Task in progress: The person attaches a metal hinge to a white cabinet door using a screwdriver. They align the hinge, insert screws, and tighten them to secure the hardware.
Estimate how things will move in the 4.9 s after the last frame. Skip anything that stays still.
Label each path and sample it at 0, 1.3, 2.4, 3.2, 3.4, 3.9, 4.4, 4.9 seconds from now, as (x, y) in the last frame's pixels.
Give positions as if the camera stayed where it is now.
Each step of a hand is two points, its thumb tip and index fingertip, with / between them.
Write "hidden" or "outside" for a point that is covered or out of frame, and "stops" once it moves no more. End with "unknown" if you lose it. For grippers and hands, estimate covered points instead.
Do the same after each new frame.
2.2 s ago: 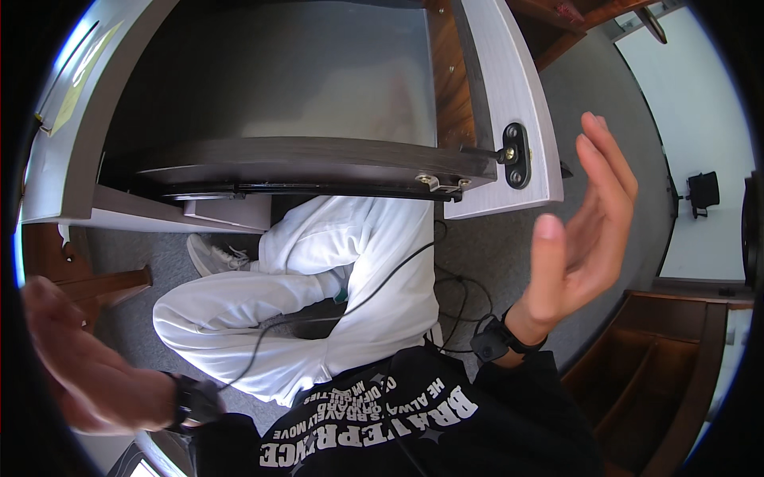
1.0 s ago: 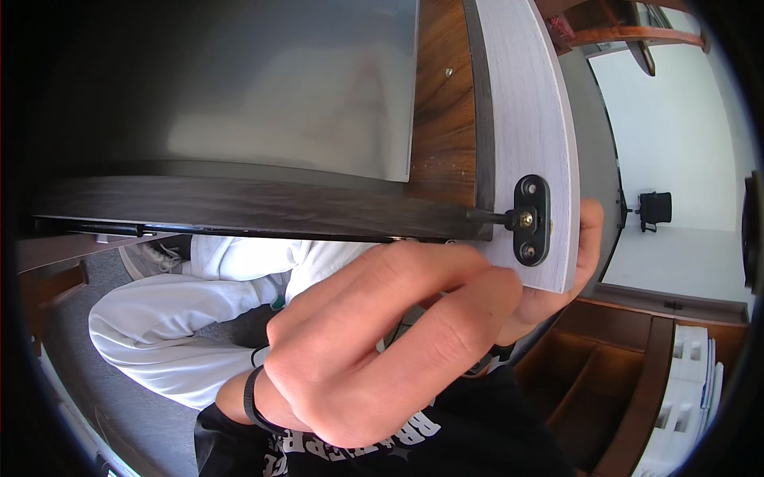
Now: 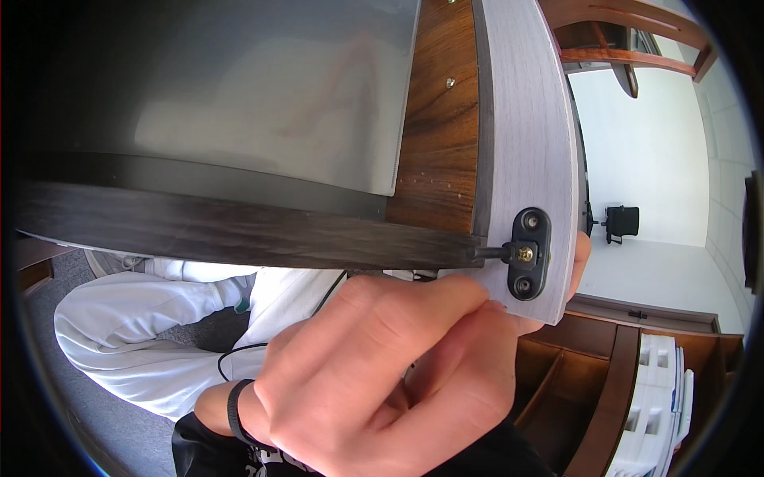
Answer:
white cabinet door: (531, 155) (526, 156) (524, 155) (524, 159) (525, 158) (536, 107) (535, 112) (532, 113)
black metal hinge bracket: (529, 253) (513, 243) (508, 230) (496, 213) (494, 213) (505, 214) (508, 238) (511, 212)
left hand: (458, 325)/(482, 307) (458, 300)/(507, 305) (464, 279)/(506, 272) (444, 271)/(492, 274) (438, 265)/(492, 267) (443, 269)/(496, 268) (463, 259)/(510, 242) (462, 272)/(500, 256)
right hand: (522, 243)/(530, 242) (526, 253)/(528, 232) (532, 251)/(527, 223) (534, 252)/(536, 213) (544, 268)/(545, 204) (526, 274)/(523, 212) (526, 268)/(528, 207) (530, 271)/(533, 208)

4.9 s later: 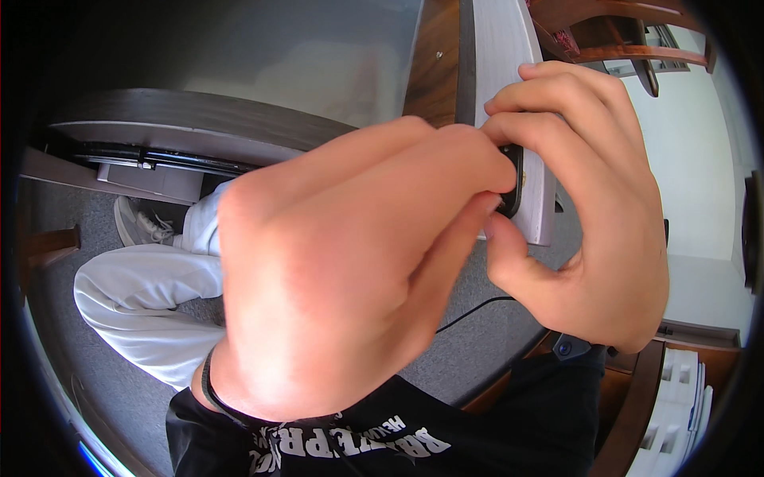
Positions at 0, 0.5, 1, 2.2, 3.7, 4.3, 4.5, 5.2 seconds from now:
left hand: (444, 200)/(474, 177) (458, 192)/(452, 193) (457, 202)/(463, 195) (442, 193)/(444, 197) (460, 196)/(459, 205) (489, 172)/(491, 176) (464, 199)/(472, 202) (455, 191)/(453, 193)

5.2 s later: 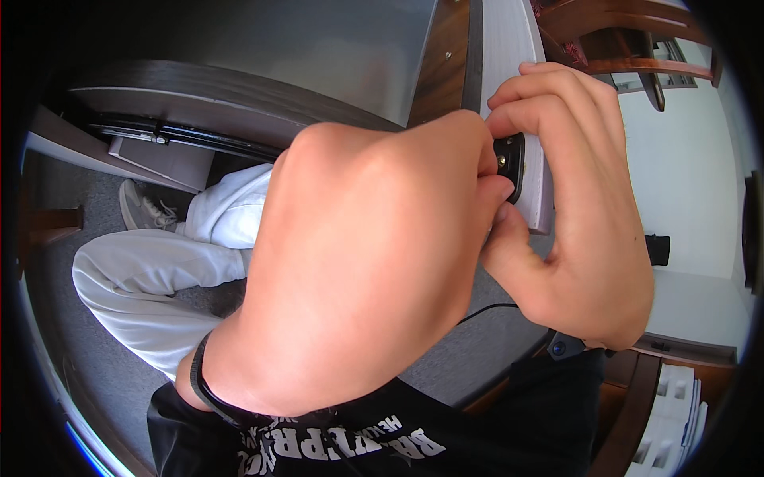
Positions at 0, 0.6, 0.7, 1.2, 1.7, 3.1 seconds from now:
white cabinet door: (509, 57) (504, 59) (503, 57) (507, 74) stops
black metal hinge bracket: (510, 165) (510, 165) (511, 165) (511, 177) (518, 183) (522, 183)
left hand: (459, 179)/(457, 181) (459, 182)/(453, 188) (459, 184)/(452, 190) (457, 232)/(479, 190) (438, 247)/(481, 193) (434, 272)/(477, 198)
right hand: (525, 214)/(499, 134) (533, 213)/(499, 133) (530, 217)/(502, 133) (513, 228)/(508, 132) (499, 225)/(514, 143) (510, 220)/(511, 190)

